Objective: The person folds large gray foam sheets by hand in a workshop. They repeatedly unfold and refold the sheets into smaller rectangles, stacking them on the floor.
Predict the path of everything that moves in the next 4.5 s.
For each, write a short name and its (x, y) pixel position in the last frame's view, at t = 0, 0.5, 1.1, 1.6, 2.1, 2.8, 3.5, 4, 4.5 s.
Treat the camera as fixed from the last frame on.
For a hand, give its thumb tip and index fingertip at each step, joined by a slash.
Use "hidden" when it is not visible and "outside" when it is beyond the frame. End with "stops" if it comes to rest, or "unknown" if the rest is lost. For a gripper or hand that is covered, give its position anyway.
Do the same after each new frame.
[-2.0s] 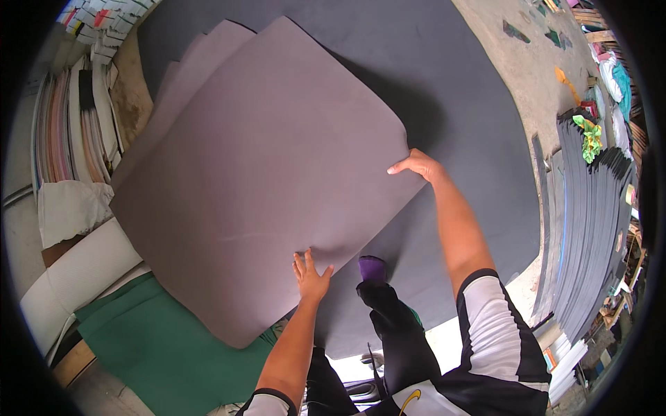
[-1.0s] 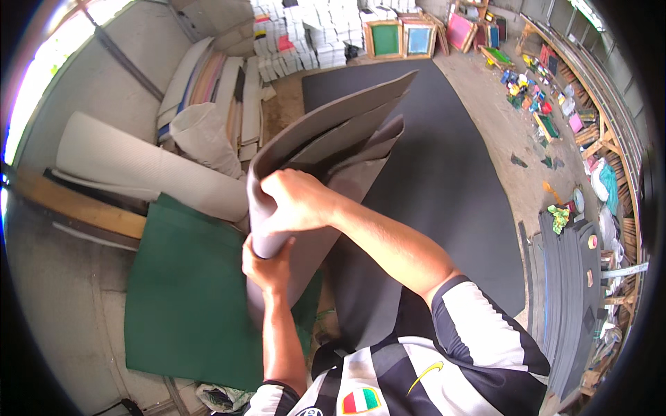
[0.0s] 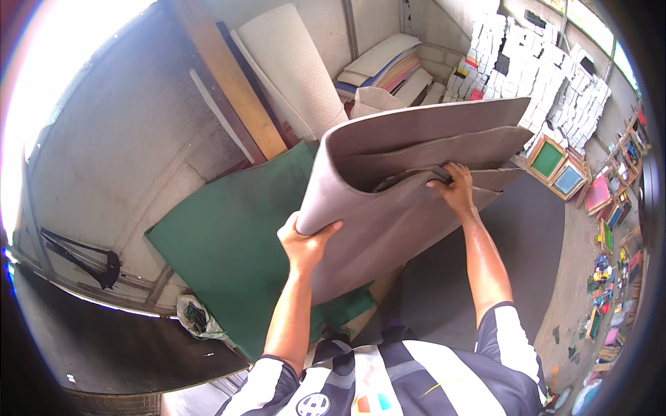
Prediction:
folded bundle of brownish-gray foam sheets: (390, 203) (219, 182) (184, 215) (188, 208) (182, 217) (185, 173) (204, 157) (196, 182) (220, 225)
left hand: (339, 221)/(320, 216) (151, 195)/(138, 192) (127, 226)/(121, 229) (130, 215)/(125, 218) (127, 227)/(122, 230) (107, 182)/(103, 187) (175, 186)/(151, 184) (210, 254)/(189, 249) (236, 344)/(232, 347)
right hand: (426, 186)/(444, 168) (301, 89)/(325, 61) (185, 156)/(191, 136) (187, 154)/(197, 141) (192, 153)/(202, 135) (170, 126)/(175, 107) (208, 144)/(211, 124) (187, 192)/(186, 169) (209, 270)/(197, 254)

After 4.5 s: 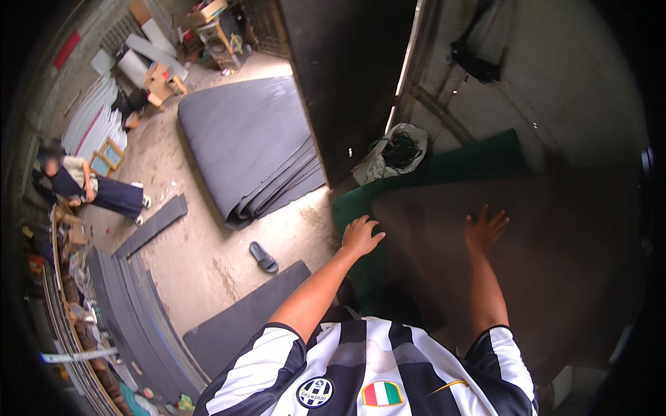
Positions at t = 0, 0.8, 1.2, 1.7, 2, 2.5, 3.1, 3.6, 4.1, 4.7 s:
folded bundle of brownish-gray foam sheets: (515, 255) (544, 281) (559, 281) (567, 271) (568, 265) (594, 274) (588, 267) (597, 246) (581, 242) (579, 233)
left hand: (383, 235)/(376, 221) (457, 258)/(468, 236) (485, 282)/(510, 255) (517, 256)/(542, 239) (515, 250)/(535, 231) (582, 269)/(618, 264) (595, 172)/(604, 134) (587, 36)/outside (615, 131)/(611, 103) (598, 134)/(606, 107)
right hand: (471, 217)/(489, 205) (500, 246)/(521, 237) (525, 279)/(548, 286) (564, 288)/(582, 295) (578, 290)/(593, 294) (590, 264)/(601, 264) (579, 319)/(604, 320) unknown

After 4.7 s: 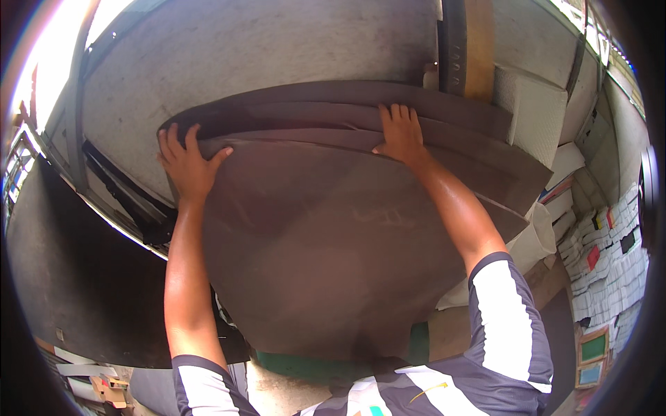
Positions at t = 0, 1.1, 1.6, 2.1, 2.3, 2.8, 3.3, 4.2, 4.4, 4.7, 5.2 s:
folded bundle of brownish-gray foam sheets: (338, 213) (287, 267) (252, 283) (256, 300) (244, 324) (256, 349) (253, 383) outside stops
left hand: (225, 150)/(195, 127) (268, 306)/(247, 301) (250, 310)/(226, 309) (259, 311)/(230, 303) (260, 321)/(234, 311) (270, 375)/(263, 373) (285, 390)/(280, 389) outside outside outside outside
right hand: (378, 152)/(380, 106) (338, 151)/(340, 113) (308, 178)/(305, 140) (300, 204)/(306, 166) (297, 226)/(298, 189) (270, 293)/(264, 262) (279, 318)/(269, 294) (233, 410)/(219, 402) (233, 415)/(219, 408) outside outside

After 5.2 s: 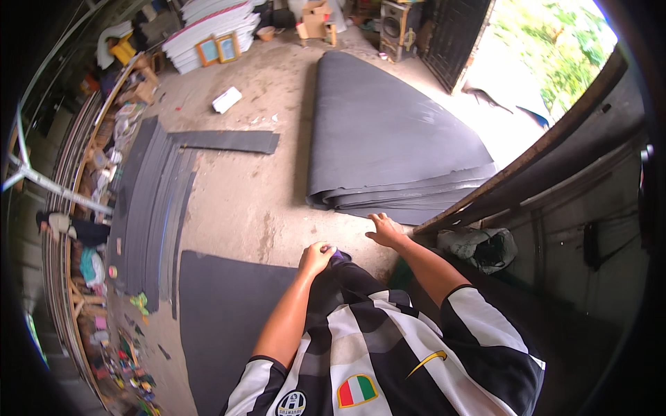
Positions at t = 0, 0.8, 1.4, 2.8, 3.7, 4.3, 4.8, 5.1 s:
large dark gray foam sheet: (385, 130) (385, 130) (394, 138) (373, 117) (363, 123) stops
left hand: (334, 248)/(327, 243) (386, 195)/(380, 186) (367, 201)/(362, 189) (377, 166)/(370, 154) (362, 173)/(353, 171) (326, 196)/(316, 199) (296, 219)/(292, 224) (287, 214)/(285, 218)
right hand: (367, 234)/(371, 216) (422, 188)/(428, 197) (438, 178)/(442, 192) (439, 148)/(437, 151) (377, 145)/(377, 146) (327, 171)/(325, 171) (288, 203)/(288, 201) (283, 202)/(283, 201)

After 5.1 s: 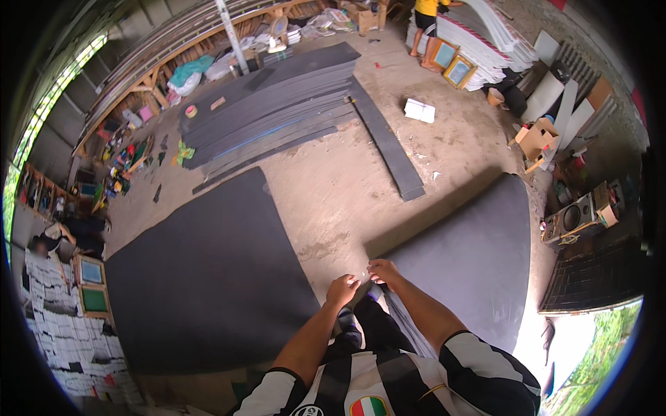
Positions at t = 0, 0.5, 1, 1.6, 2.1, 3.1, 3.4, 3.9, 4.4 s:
large dark gray foam sheet: (473, 260) (473, 260) (473, 260) (473, 260) (473, 260) (473, 260) (473, 260) (475, 294) (500, 284)
left hand: (360, 282)/(354, 278) (391, 263)/(384, 258) (408, 260)/(405, 253) (391, 243)/(388, 237) (406, 263)/(405, 255) (423, 336)/(428, 324) (423, 337)/(425, 328) (457, 346)/(459, 336) (509, 346)/(514, 329)
right hand: (369, 269)/(369, 264) (406, 250)/(406, 247) (428, 253)/(428, 249) (406, 230)/(407, 229) (422, 257)/(424, 254) (440, 349)/(433, 359) (446, 355)/(435, 367) (467, 354)/(461, 359) (499, 326)/(495, 329)

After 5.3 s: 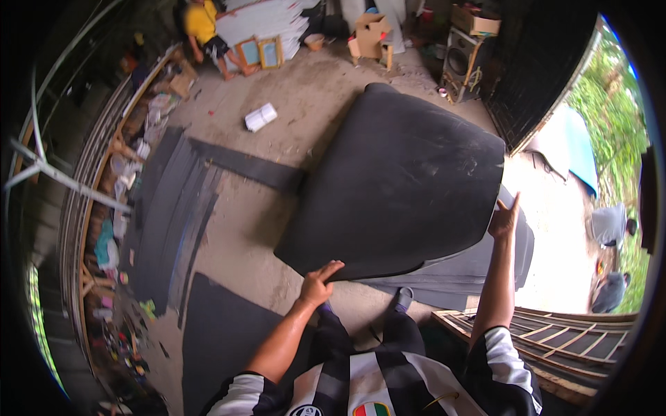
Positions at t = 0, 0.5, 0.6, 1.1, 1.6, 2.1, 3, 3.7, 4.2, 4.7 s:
large dark gray foam sheet: (395, 192) (335, 237) (309, 257) (225, 303) (217, 304) (185, 266) (186, 280) (184, 288) (182, 302) (172, 359)
left hand: (329, 279)/(342, 262) (307, 312)/(304, 301) (302, 321)/(297, 309) (304, 369)/(296, 361) (262, 413)/(269, 386) (189, 338)/(183, 322) (183, 283)/(192, 279) (174, 289)/(183, 285) (169, 278)/(175, 276) (127, 295)/(133, 293)
right hand: (518, 192)/(496, 194) (423, 140)/(419, 128) (360, 127)/(354, 111) (148, 236)/(143, 226) (167, 273)/(162, 263) (191, 307)/(180, 283) (217, 341)/(205, 313) (209, 344)/(195, 317) (219, 376)/(202, 349) (209, 412)/(210, 401)

